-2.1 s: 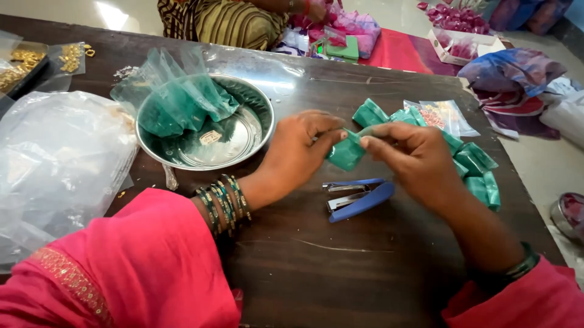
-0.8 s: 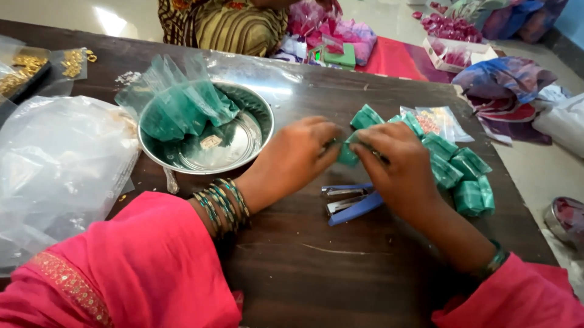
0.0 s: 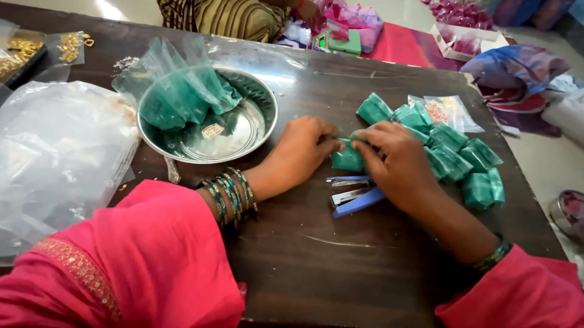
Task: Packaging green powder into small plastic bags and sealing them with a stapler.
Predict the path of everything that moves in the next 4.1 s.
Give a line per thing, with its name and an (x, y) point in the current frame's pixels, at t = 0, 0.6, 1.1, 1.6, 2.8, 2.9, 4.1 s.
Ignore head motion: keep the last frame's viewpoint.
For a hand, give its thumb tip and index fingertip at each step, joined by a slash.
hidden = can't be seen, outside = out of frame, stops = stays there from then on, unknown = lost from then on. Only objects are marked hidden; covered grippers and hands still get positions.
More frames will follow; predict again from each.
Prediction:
blue stapler: (356, 196) (356, 196) (356, 196) (356, 196) (356, 196) (356, 196) (366, 172)
left hand: (340, 145)/(338, 138) (338, 145)/(340, 141) (344, 147)/(344, 138) (344, 142)/(347, 137) (339, 141)/(341, 137) (338, 140)/(341, 134) (343, 149)/(351, 134)
right hand: (357, 146)/(356, 137) (355, 151)/(356, 145) (361, 154)/(362, 145) (357, 150)/(359, 142) (373, 158)/(371, 152) (360, 217)/(354, 178) (359, 192)/(361, 155)

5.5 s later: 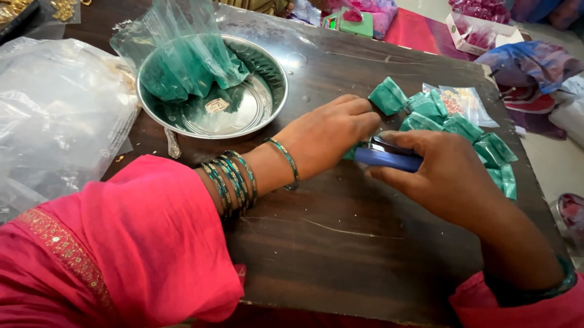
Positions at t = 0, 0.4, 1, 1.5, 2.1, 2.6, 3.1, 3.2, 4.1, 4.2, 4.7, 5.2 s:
small folded green powder packet: (351, 152) (361, 144) hidden hidden (368, 120) (359, 110) (390, 124) (392, 126) (506, 134) stops
blue stapler: (389, 156) (391, 151) (393, 147) (388, 140) (388, 137) (346, 183) (357, 199) stops
open clear bag of green powder: (224, 63) (224, 63) (224, 63) (224, 63) (224, 63) (224, 63) (224, 63) (224, 63) (224, 63) (224, 63) (231, 71) (394, 75)
left hand: (361, 138)/(369, 130) (368, 165)/(376, 122) (367, 159)/(372, 131) (362, 149)/(369, 125) (365, 107)/(358, 102) (344, 87)/(347, 88) (372, 108)/(370, 107) (373, 111)/(369, 109) (376, 168)/(379, 166) (368, 161)/(376, 158) (354, 153)/(365, 133) (370, 164)/(357, 161)
right hand: (376, 176)/(386, 141) (376, 166)/(388, 132) (378, 160)/(390, 137) (374, 150)/(385, 135) (376, 152)/(394, 112) (331, 205)/(348, 165) (386, 125)/(392, 114) (385, 128)/(385, 117) (496, 69)/(501, 75) (394, 85)/(401, 73) (233, 59)/(234, 48) (405, 34)/(409, 31)

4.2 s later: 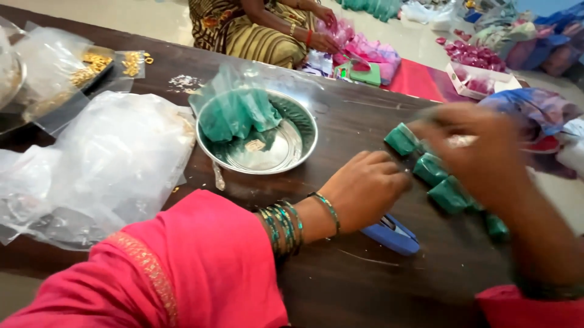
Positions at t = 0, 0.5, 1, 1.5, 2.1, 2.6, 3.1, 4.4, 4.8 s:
open clear bag of green powder: (262, 109) (267, 112) (412, 118) (394, 156) (402, 145) (414, 145) (408, 157) (411, 142) (400, 148)
left hand: (392, 194)/(399, 191) (378, 186)/(388, 168) (394, 196)/(382, 193) (366, 176)/(358, 157) (370, 169)/(368, 155) (379, 167)/(372, 168) (371, 170)/(357, 163) (383, 166)/(378, 158) (367, 164)/(369, 157)
right hand: (414, 128)/(419, 118) (276, 106)/(277, 97) (423, 89)/(426, 86) (420, 148)/(424, 136) (420, 134)/(423, 121) (443, 127)/(443, 119) (434, 152)/(444, 138) (435, 120)/(437, 117) (421, 132)/(429, 129)

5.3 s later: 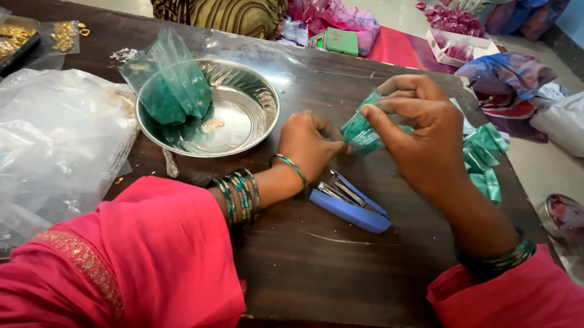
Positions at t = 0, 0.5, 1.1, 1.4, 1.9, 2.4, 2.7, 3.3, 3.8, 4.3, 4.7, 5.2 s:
open clear bag of green powder: (365, 128) (368, 130) (367, 126) (367, 124) (355, 102) (359, 109) (354, 120) (353, 134) (353, 148) (359, 138) (353, 147) (348, 140)
left hand: (346, 149)/(332, 141) (340, 143)/(328, 138) (336, 156)/(333, 143) (334, 150)/(329, 140) (338, 132)/(336, 125) (334, 137)/(331, 129) (323, 143)/(325, 114) (379, 110)/(367, 97) (367, 95)/(367, 98) (392, 94)/(384, 90) (392, 108)/(386, 100) (379, 55)/(386, 48)
right hand: (367, 115)/(370, 106) (373, 111)/(378, 105) (390, 133)/(398, 119) (395, 115)/(405, 92) (356, 146)/(359, 120) (357, 147)/(359, 142) (349, 160)/(342, 149) (347, 160)/(343, 153) (343, 168)/(348, 156) (347, 159)/(351, 135) (350, 161)/(349, 129) (351, 160)/(350, 148)

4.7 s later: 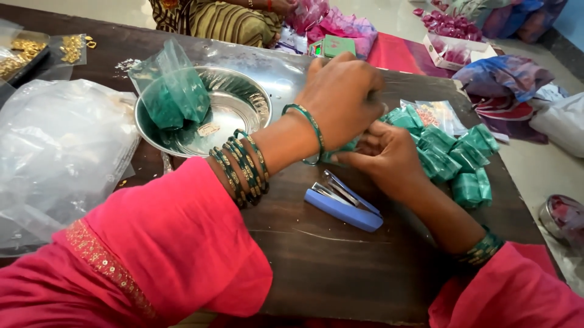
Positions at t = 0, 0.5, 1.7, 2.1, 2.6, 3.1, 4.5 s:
open clear bag of green powder: (342, 146) (339, 139) (328, 127) (322, 128) (327, 122) (331, 122) (341, 123)
left hand: (377, 107)/(372, 100) (361, 57)/(367, 50) (334, 151)/(317, 121) (333, 147)/(318, 114) (334, 147)/(308, 108) (336, 147)/(315, 110) (333, 159)/(313, 132)
right hand: (340, 160)/(339, 129) (342, 159)/(341, 147) (338, 146)/(339, 121) (334, 149)/(333, 128) (336, 147)/(349, 122) (337, 146)/(337, 111) (342, 157)/(343, 128)

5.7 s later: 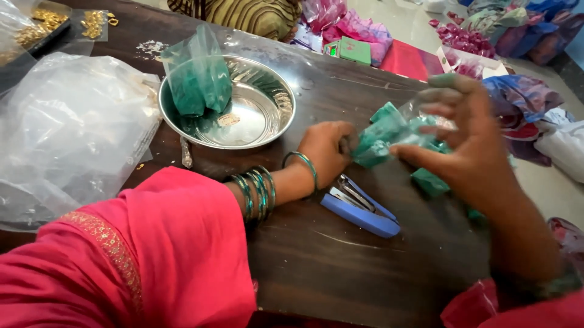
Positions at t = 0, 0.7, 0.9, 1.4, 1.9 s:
left hand: (346, 150)/(351, 146) (351, 148)/(357, 140) (352, 151)/(358, 141) (351, 175)/(349, 168) outside/(365, 325)
right hand: (400, 156)/(436, 84) (404, 136)/(419, 98) (404, 133)/(412, 110) (389, 130)/(399, 111) (379, 136)/(394, 125)

